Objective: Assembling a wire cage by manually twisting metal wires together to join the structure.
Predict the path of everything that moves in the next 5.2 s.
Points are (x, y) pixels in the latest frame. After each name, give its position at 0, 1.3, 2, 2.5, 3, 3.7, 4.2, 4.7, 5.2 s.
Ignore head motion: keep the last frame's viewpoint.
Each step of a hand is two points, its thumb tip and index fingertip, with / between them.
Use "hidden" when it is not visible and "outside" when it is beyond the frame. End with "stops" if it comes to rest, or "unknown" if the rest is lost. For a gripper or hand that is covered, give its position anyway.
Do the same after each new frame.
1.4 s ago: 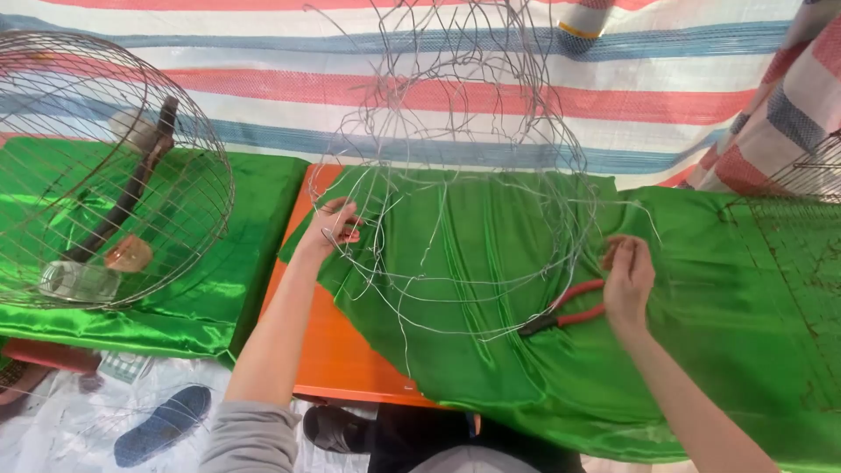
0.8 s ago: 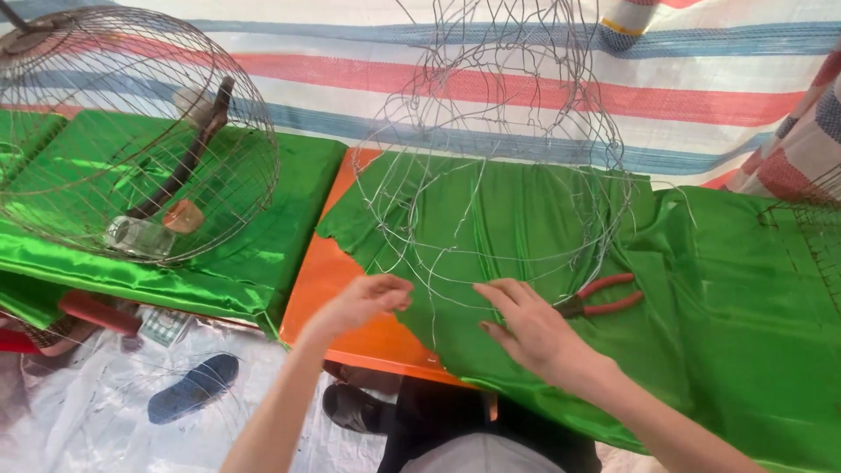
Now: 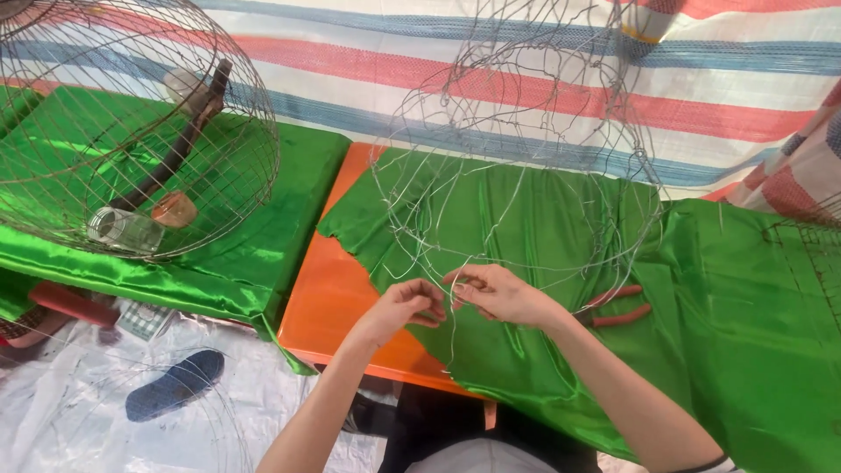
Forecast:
unfinished silver wire cage: (523, 145) (525, 137) (526, 136) (526, 133) (528, 135) (528, 135) (523, 131) (528, 111) (532, 108)
left hand: (432, 302)/(442, 299) (433, 290)/(449, 294) (461, 318)/(466, 317) (456, 304)/(465, 304) (456, 301)/(464, 302) (462, 318)/(458, 276) (459, 308)/(463, 294) (478, 294)/(476, 284) (465, 302)/(461, 249)
right hand: (456, 289)/(445, 286) (461, 309)/(455, 304) (451, 286)/(453, 298) (452, 283)/(450, 292) (454, 278)/(455, 293) (452, 291)/(446, 289) (452, 285)/(450, 287) (469, 251)/(476, 255) (478, 238)/(482, 243)

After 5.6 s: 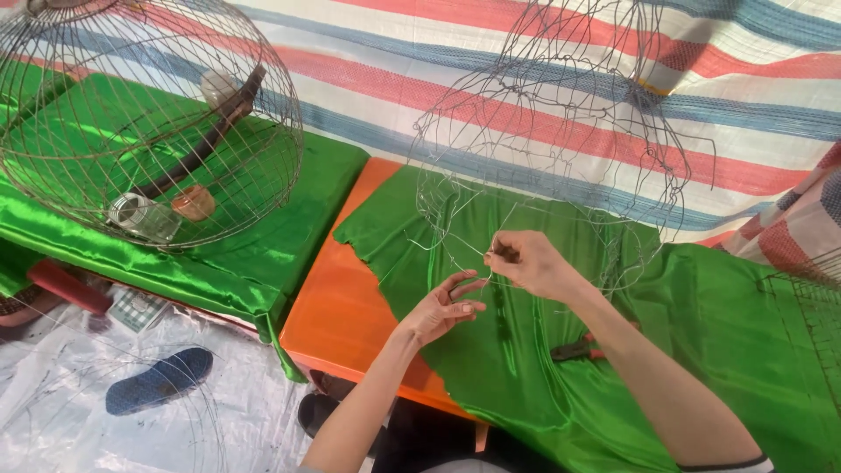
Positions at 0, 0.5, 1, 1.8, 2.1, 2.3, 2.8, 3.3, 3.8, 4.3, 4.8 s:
left hand: (472, 311)/(473, 271) (473, 296)/(474, 280) (476, 291)/(476, 280) stops
right hand: (489, 261)/(494, 267) (487, 269)/(492, 275) (486, 270)/(494, 275) (486, 278)/(492, 281) (483, 278)/(492, 283) (486, 279)/(491, 283) (491, 279)/(474, 257) (492, 280)/(474, 266) (490, 288)/(476, 252) (487, 287)/(481, 275) (491, 287)/(489, 275)

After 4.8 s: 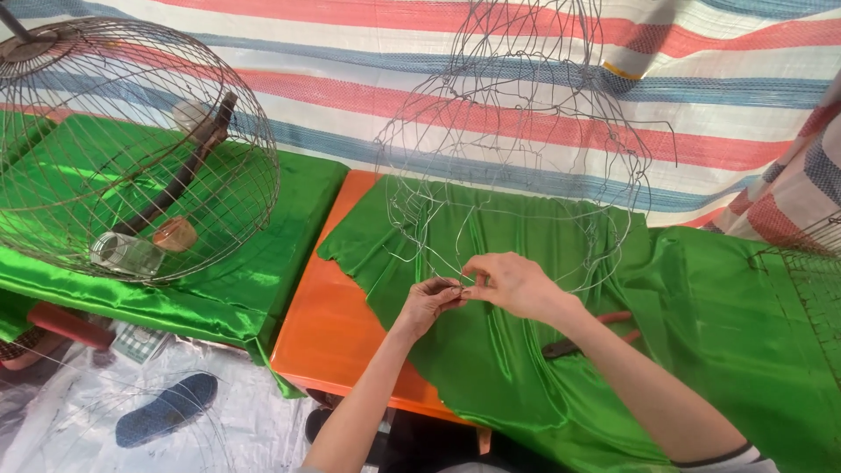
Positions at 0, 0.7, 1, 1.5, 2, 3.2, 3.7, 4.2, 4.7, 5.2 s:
unfinished silver wire cage: (516, 138) (518, 136) (520, 135) (519, 136) (514, 128) (520, 128) (522, 129) (525, 121) stops
left hand: (459, 290)/(457, 282) (459, 287)/(457, 279) (460, 288)/(459, 280) (464, 287)/(461, 278) (461, 285)/(458, 276) (470, 276)/(475, 269) stops
right hand: (467, 293)/(466, 280) (487, 281)/(484, 278) (517, 302)/(513, 289) (505, 299)/(503, 293) (458, 270)/(461, 267) (481, 252)/(465, 238) (478, 223)/(460, 225) (449, 244)/(440, 246) (446, 238)/(414, 235) (445, 241)/(421, 237)

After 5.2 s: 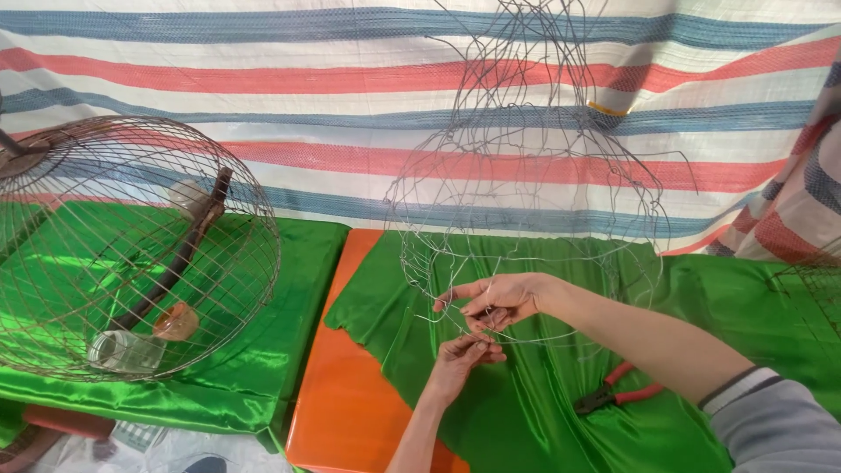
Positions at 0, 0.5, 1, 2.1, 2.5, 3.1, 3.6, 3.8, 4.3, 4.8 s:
right hand: (463, 316)/(435, 312) (590, 297)/(555, 283) (675, 302)/(660, 269) (653, 297)/(620, 283) (672, 313)/(630, 278) (657, 310)/(647, 302) (650, 316)/(638, 301) (655, 312)/(641, 297) (652, 305)/(637, 286) (636, 315)/(619, 309)

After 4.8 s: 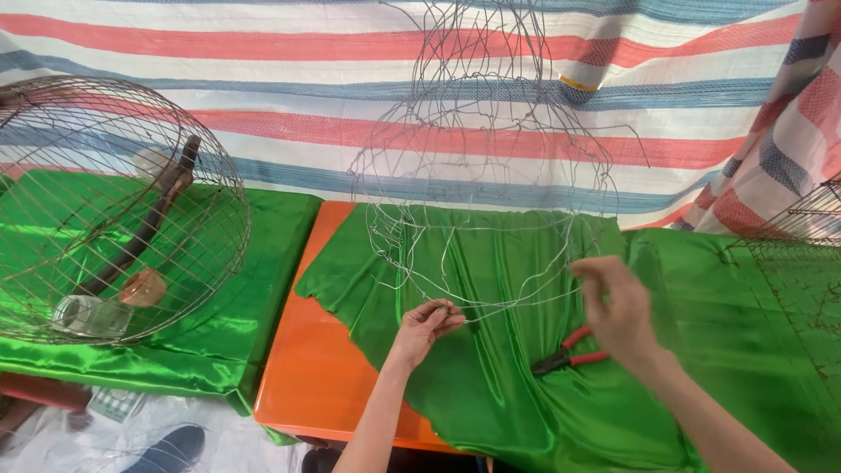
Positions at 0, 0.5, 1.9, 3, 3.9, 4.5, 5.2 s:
left hand: (445, 311)/(449, 303) (443, 313)/(447, 305) (451, 308)/(457, 303) (450, 309)/(456, 301) (450, 307)/(452, 296) (426, 270)/(418, 270) (427, 268)/(430, 264)
right hand: (583, 276)/(567, 269) (483, 307)/(471, 293) (460, 294)/(456, 299) (456, 294)/(453, 298) (458, 285)/(453, 290) (456, 291)/(450, 296) (450, 294)/(443, 289)

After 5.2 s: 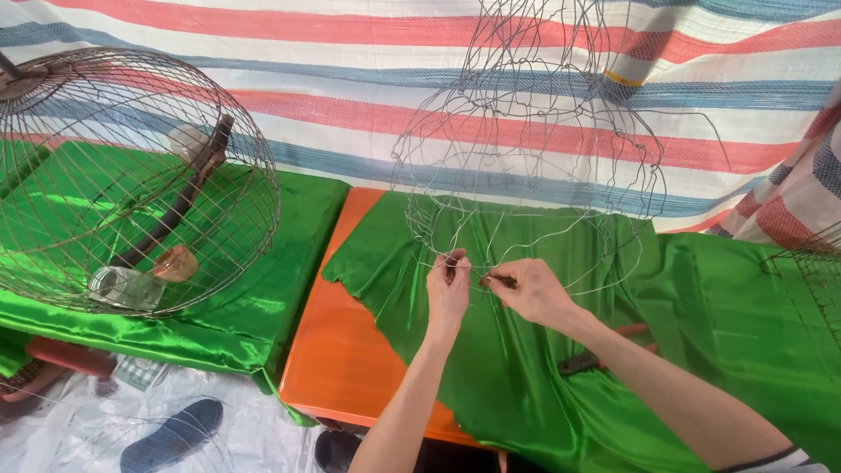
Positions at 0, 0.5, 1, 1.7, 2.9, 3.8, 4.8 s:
unfinished silver wire cage: (531, 147) (533, 139) (551, 138) (574, 145) (568, 149) (621, 158) (705, 200)
left hand: (465, 260)/(467, 256) (467, 264)/(460, 252) (432, 249)/(435, 246) (440, 247)/(443, 230) (436, 249)/(436, 234) (475, 274)/(475, 268) (598, 374)/(607, 357)
right hand: (491, 288)/(482, 283) (500, 275)/(490, 273) (582, 286)/(570, 282) (597, 307)/(581, 304) (568, 300)/(551, 293) (680, 336)/(661, 342) (797, 342)/(760, 337)

